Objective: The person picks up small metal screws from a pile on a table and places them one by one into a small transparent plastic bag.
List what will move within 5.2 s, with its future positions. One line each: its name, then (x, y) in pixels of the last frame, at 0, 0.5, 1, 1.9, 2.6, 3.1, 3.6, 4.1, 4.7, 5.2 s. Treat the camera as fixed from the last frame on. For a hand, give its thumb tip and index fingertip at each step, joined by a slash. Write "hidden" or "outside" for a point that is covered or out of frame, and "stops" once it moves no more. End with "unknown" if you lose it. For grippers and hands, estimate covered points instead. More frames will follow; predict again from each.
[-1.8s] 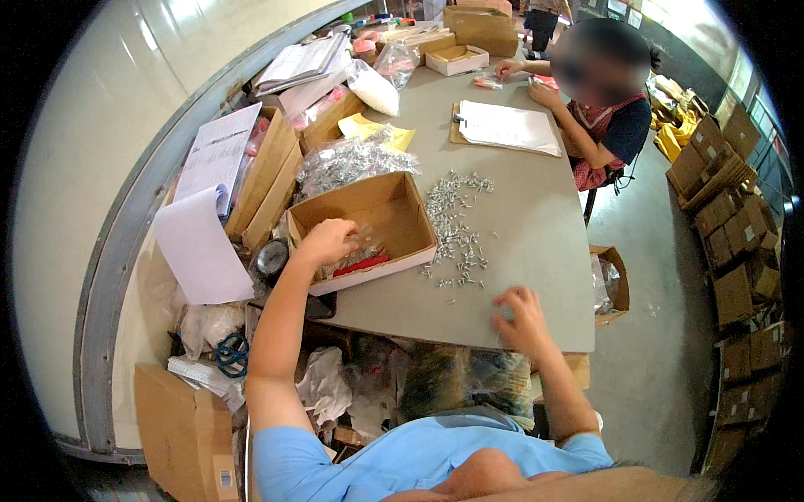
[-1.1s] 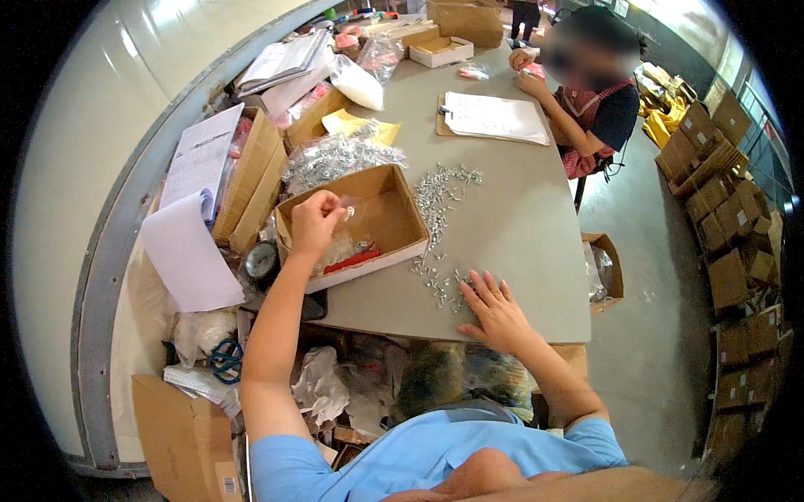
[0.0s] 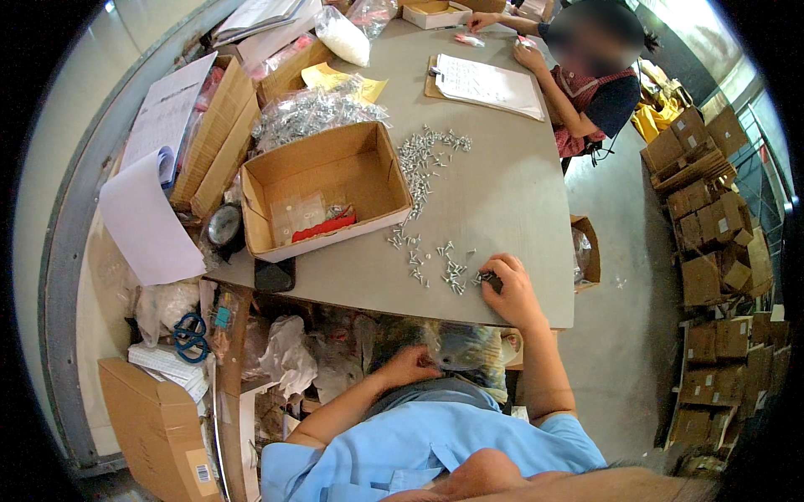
small clear plastic bag: (430, 360) (451, 367) (452, 368) (455, 366) (456, 365) (457, 365) (455, 366) (453, 366) (427, 362) (427, 350)
left hand: (438, 371)/(431, 367) (464, 377)/(460, 360) (463, 379)/(466, 361) (466, 380)/(462, 359) (467, 379)/(462, 359) (469, 378)/(465, 361) (469, 377)/(467, 359) (467, 376)/(460, 365) (435, 377)/(433, 362) (424, 350)/(421, 341)
right hand: (489, 284)/(487, 270) (486, 308)/(487, 303) (479, 294)/(476, 278) (458, 312)/(464, 303) (474, 279)/(475, 273) (464, 294)/(467, 283) (459, 297)/(460, 288) (461, 330)/(460, 323) (445, 351)/(443, 343) (435, 353)/(437, 345)

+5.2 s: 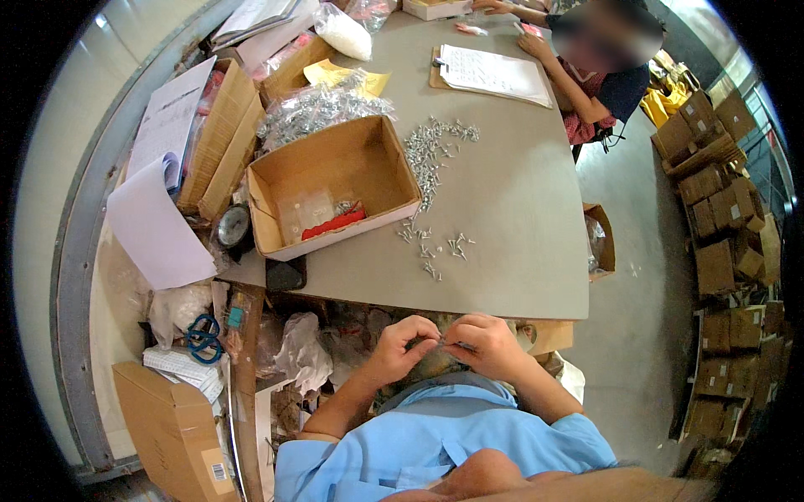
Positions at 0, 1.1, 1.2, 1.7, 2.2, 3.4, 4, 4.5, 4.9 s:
small clear plastic bag: hidden hidden hidden (320, 152) (310, 208) (425, 364) (448, 358) (469, 357) (470, 354)
left hand: (436, 345)/(433, 336) (309, 206)/(307, 202) (311, 204)/(309, 200) (308, 157)/(306, 147) (296, 209)/(297, 199) (429, 355)/(430, 354) (455, 369)/(449, 369) (482, 366)/(474, 356) (483, 361)/(473, 354)
right hand: (447, 348)/(449, 340) (478, 303)/(481, 298) (479, 300)/(481, 294) (480, 295)/(483, 290) (480, 295)/(482, 291) (465, 243)/(464, 236) (487, 250)/(485, 244) (479, 305)/(475, 295) (466, 271)/(463, 261)

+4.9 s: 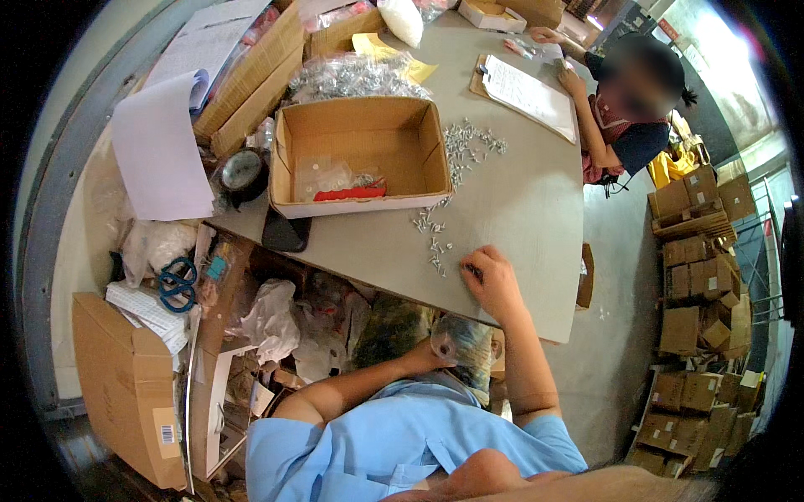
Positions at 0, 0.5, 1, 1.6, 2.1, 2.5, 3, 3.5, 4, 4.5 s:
small clear plastic bag: (445, 355) (447, 356) (448, 357) (445, 356) (447, 356) (447, 354) (442, 356) (431, 352) (411, 344) (432, 335)
left hand: (457, 365)/(448, 356) (459, 366)/(452, 352) (458, 368)/(452, 355) (458, 368)/(450, 356) (460, 368)/(454, 356) (459, 368)/(453, 355) (457, 365)/(450, 354) (437, 366)/(434, 352) (423, 369)/(427, 338) (428, 329)/(427, 324)
right hand: (466, 272)/(465, 263) (446, 249)/(443, 240) (467, 271)/(468, 265) (438, 272)/(437, 259) (444, 276)/(448, 262) (425, 254)/(435, 241) (458, 327)/(460, 321) (453, 326)/(452, 319) (428, 361)/(423, 351) (438, 338)/(443, 330)

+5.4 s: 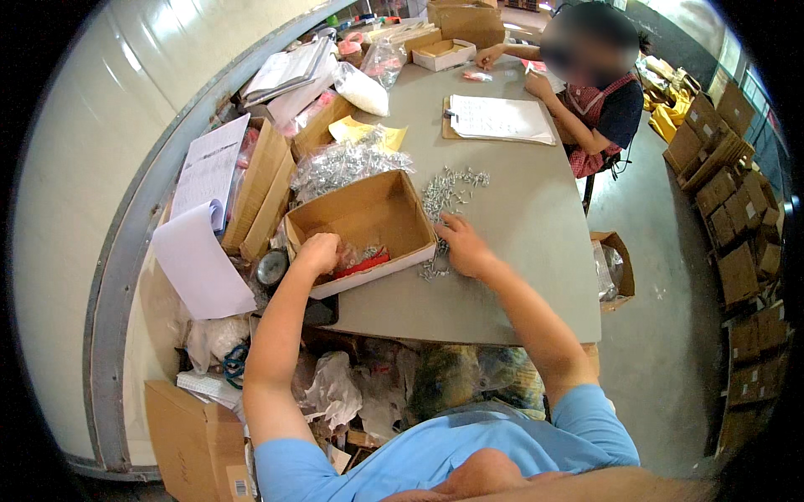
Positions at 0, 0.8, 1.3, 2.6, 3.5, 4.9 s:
small clear plastic bag: hidden (333, 249) (398, 340) (480, 392) (482, 391) (486, 389)
left hand: (338, 253)/(334, 245) (336, 224)/(333, 226) (407, 332)/(402, 328) (499, 395)/(492, 392) stops
right hand: (453, 248)/(437, 227) (521, 325)/(507, 291) (504, 317)/(490, 293) (512, 331)/(513, 323) (507, 328)/(501, 318) (490, 344)/(487, 333)

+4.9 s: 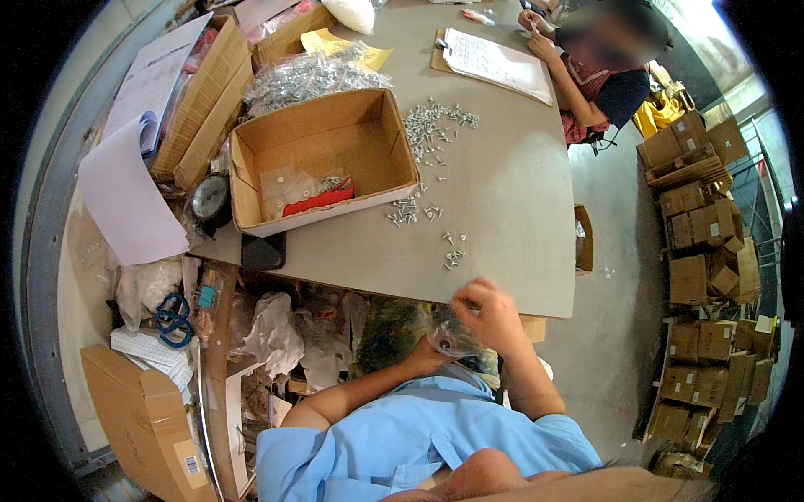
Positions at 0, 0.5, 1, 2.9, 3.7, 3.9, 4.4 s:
small clear plastic bag: (443, 349) (444, 349) (444, 348) (426, 334) (451, 280) (460, 292) hidden
clear plastic funnel: (455, 335) (456, 333) (457, 332) hidden (480, 345) stops
left hand: (462, 354)/(454, 346) (459, 357)/(453, 349) (460, 354)/(452, 347) (421, 327)/(419, 324) (451, 263)/(442, 260) (462, 279)/(453, 274) (305, 86)/(301, 92)
right hand: (461, 305)/(459, 292) (468, 284)/(467, 273) (466, 248)/(463, 237) (432, 337)/(437, 328) (460, 282)/(471, 267) (462, 291)/(471, 286) (475, 286)/(481, 286)

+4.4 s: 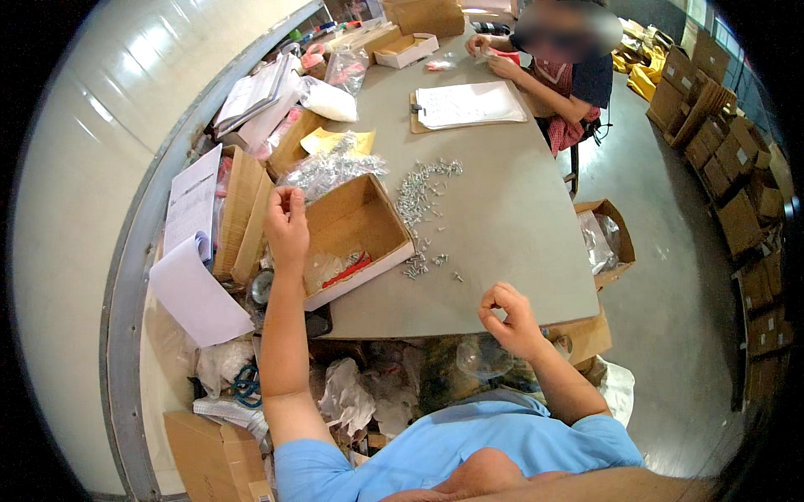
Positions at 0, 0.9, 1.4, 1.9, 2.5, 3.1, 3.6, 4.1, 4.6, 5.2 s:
small clear plastic bag: hidden (320, 267) (428, 369) (458, 381) (484, 374) (495, 378) stops
clear plastic funnel: (484, 356) (484, 356) (484, 356) (484, 356) (477, 357) (468, 351) stops
left hand: (305, 194)/(305, 198) (310, 259)/(315, 257) (428, 368)/(432, 365) (465, 388)/(463, 383) (498, 389)/(500, 372) (510, 386)/(505, 379) (513, 389)/(509, 376) (512, 385)/(507, 373) stops
right hand: (485, 312)/(489, 310) (419, 243)/(411, 231) (467, 226)/(459, 218) (452, 205)/(453, 206) (544, 193)/(548, 196) (484, 271)/(479, 261) (493, 314)/(488, 306) (472, 290)/(472, 277) (483, 323)/(482, 317) (468, 330)/(463, 324)

